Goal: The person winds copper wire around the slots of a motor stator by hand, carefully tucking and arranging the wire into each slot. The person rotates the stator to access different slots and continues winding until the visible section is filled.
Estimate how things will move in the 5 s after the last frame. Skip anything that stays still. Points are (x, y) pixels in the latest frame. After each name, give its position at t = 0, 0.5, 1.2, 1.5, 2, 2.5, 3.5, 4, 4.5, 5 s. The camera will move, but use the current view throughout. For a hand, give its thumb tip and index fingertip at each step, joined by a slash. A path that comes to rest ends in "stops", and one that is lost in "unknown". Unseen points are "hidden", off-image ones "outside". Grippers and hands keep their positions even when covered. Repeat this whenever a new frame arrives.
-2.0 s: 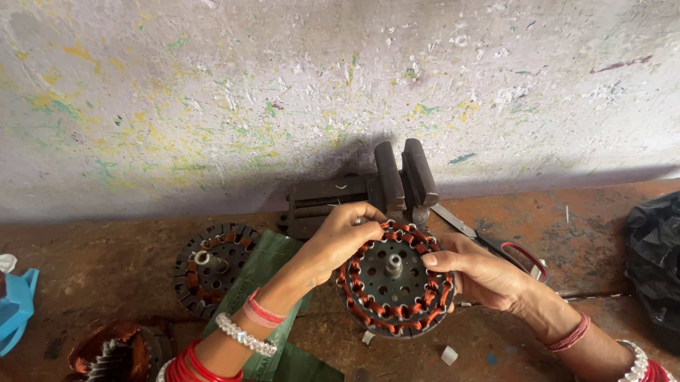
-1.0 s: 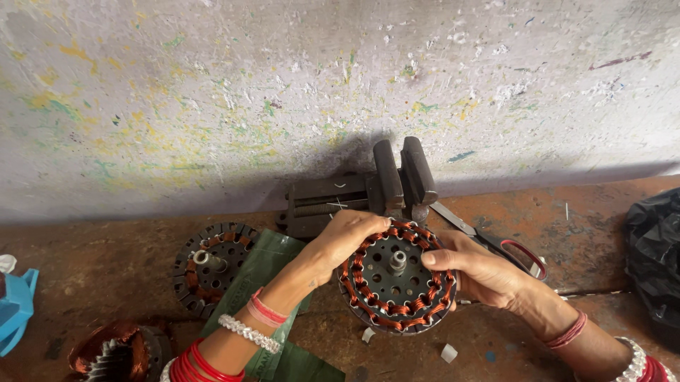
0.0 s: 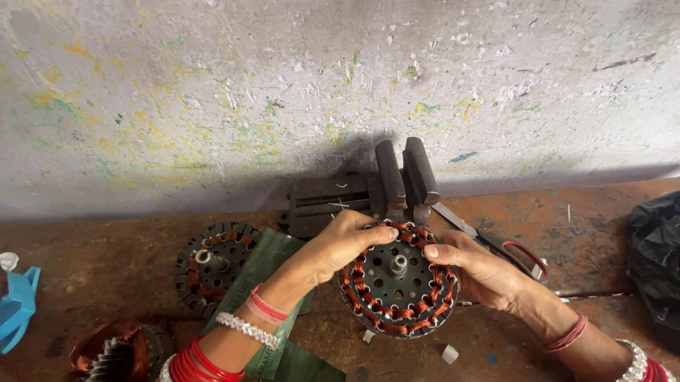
left hand: (391, 233)/(396, 245) (384, 218)/(392, 227) (394, 230)/(395, 228) (397, 236)/(396, 230) (386, 227)/(387, 229) (391, 231)/(398, 232) (386, 234)/(391, 229) (385, 232)/(377, 215) (387, 219)/(395, 230) (392, 229)/(396, 224)
right hand: (431, 246)/(416, 246) (433, 254)/(414, 242) (427, 245)/(407, 229) (429, 250)/(406, 233) (440, 275)/(410, 236) (432, 269)/(408, 240) (429, 247)/(407, 223) (440, 253)/(414, 228) (435, 250)/(409, 225) (432, 246)/(405, 227)

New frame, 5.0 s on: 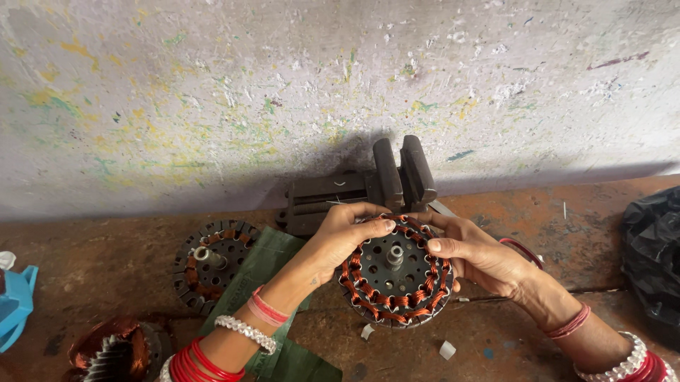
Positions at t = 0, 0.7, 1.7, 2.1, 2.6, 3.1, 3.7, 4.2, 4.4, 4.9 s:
disc stator with two rings of copper coils: (395, 270) (395, 269) (397, 267) (402, 267) (398, 266) (404, 266) (400, 268) (399, 283) (387, 285) (333, 244)
left hand: (391, 225)/(395, 220) (387, 225)/(384, 218) (387, 224)/(385, 220) (388, 227)/(381, 216) (385, 221)/(382, 223) (386, 226)/(381, 223) (388, 224)/(395, 230) (387, 237)/(395, 241) (385, 234)/(393, 243) (338, 198)/(346, 196)
right hand: (430, 242)/(404, 224) (443, 267)/(408, 219) (442, 254)/(415, 211) (437, 239)/(415, 216) (441, 249)/(413, 213) (439, 233)/(417, 214) (432, 253)/(408, 239) (425, 283)/(406, 254) (418, 261)/(399, 258) (405, 271)/(382, 227)

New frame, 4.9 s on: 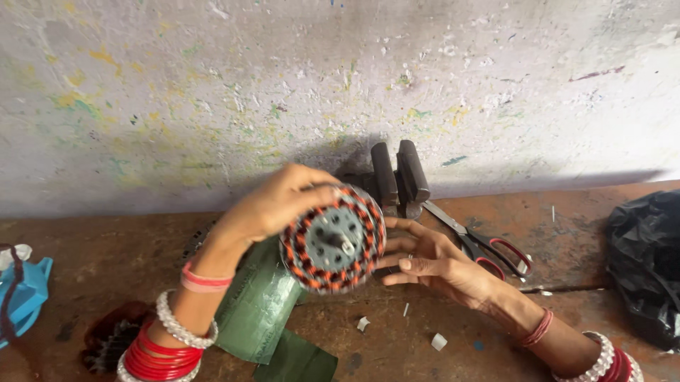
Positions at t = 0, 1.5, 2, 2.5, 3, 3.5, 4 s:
disc stator with two rings of copper coils: (333, 239) (329, 188) (328, 182) stops
left hand: (338, 195)/(346, 194) (309, 142)/(317, 150) (307, 136)/(315, 148) (304, 136)/(311, 153) (298, 136)/(297, 161) (299, 135)/(312, 150) (295, 136)/(307, 139)
right hand: (400, 265)/(380, 225) (396, 275)/(378, 258) (395, 276)/(379, 261) (395, 279)/(379, 261) (393, 283)/(377, 265) stops

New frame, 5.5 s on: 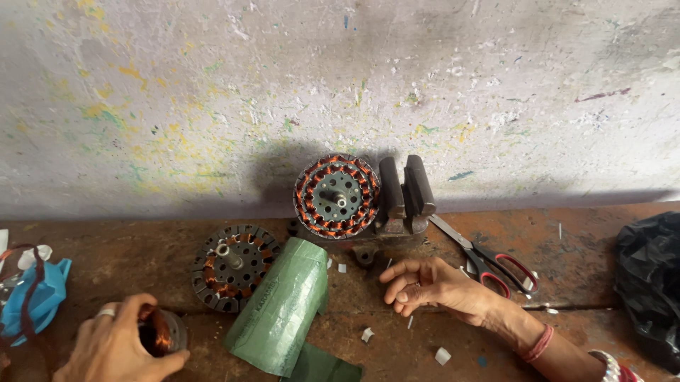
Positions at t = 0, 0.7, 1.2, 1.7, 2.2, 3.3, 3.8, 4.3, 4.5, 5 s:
cylindrical stator with copper windings: (151, 334) (394, 289) (393, 285) (389, 281) (402, 276) (408, 277) stops
left hand: (175, 358)/(144, 304) (400, 327)/(400, 256) (406, 281)/(386, 240) (388, 262)/(384, 243) (397, 299)/(388, 256) (379, 297)/(391, 281) (373, 286)/(390, 271) (384, 286)/(391, 278) (380, 296)/(397, 280) (396, 295)/(397, 283)
right hand: (399, 300)/(384, 281) (414, 252)/(400, 256) (425, 259)/(416, 250) (406, 285)/(401, 240) (420, 262)/(418, 237) (465, 218)/(457, 222) (492, 214)/(486, 212) (503, 208)/(501, 205) (486, 215)/(489, 208) (411, 311)/(425, 272)

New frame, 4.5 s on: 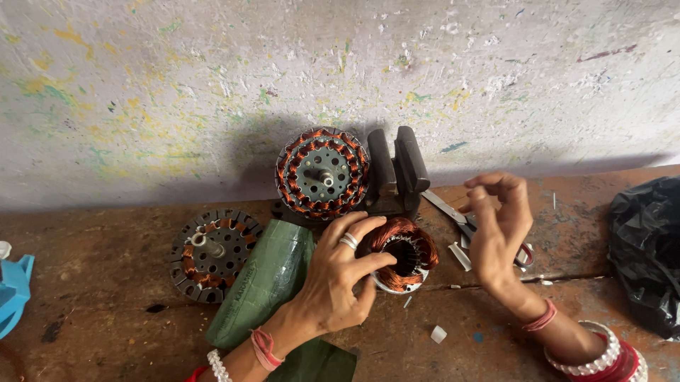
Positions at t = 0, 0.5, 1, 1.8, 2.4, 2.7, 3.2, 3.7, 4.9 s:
cylindrical stator with copper windings: (401, 255) (397, 255) (401, 258) (402, 257) (403, 255) (401, 257) (401, 259) (395, 263) (372, 237)
left hand: (369, 277)/(386, 259) (386, 276)/(387, 263) (378, 254)/(376, 250) (390, 280)/(375, 254) (367, 244)/(371, 232) (371, 247)/(370, 233) (369, 240)/(370, 233) (393, 267)/(376, 220) (381, 253)/(362, 210)
right hand: (478, 187)/(481, 180) (402, 291)/(416, 250) (404, 274)/(407, 263) (416, 253)/(413, 225) (433, 231)/(422, 213) (425, 230)/(416, 223) (416, 262)/(404, 229) (420, 270)/(397, 228) (439, 231)/(430, 224)

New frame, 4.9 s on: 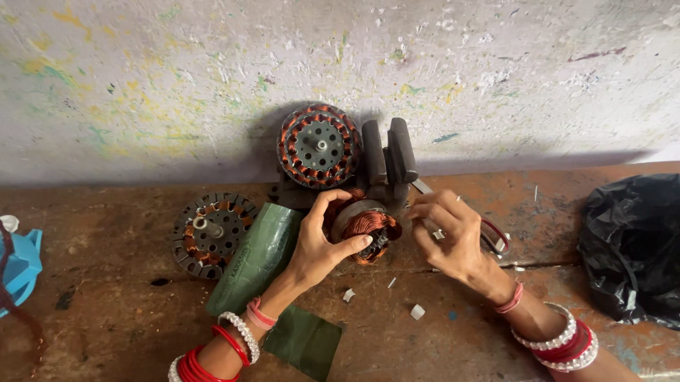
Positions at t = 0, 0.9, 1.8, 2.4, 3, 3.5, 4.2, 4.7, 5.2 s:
disc stator with two rings of copper coils: (320, 146) (320, 146) (322, 149) (244, 116) (90, 217) (101, 226) stops
curled green insulation sheet: (255, 261) (237, 264) (261, 246) (240, 267) stops
left hand: (368, 240)/(353, 199) (311, 157)/(281, 128) (306, 144)/(306, 138) (217, 113)/(215, 113) (61, 199)/(60, 201) (95, 212)/(81, 201) (389, 228)/(378, 209) (358, 228)/(361, 199) (365, 222)/(360, 201)
right hand: (423, 221)/(415, 214) (388, 248)/(387, 210) (388, 247)/(386, 208) (386, 248)/(385, 209) (383, 246)/(380, 206) (384, 246)/(380, 207) (384, 246)/(382, 205) (388, 246)/(384, 207) (386, 274)/(383, 250)

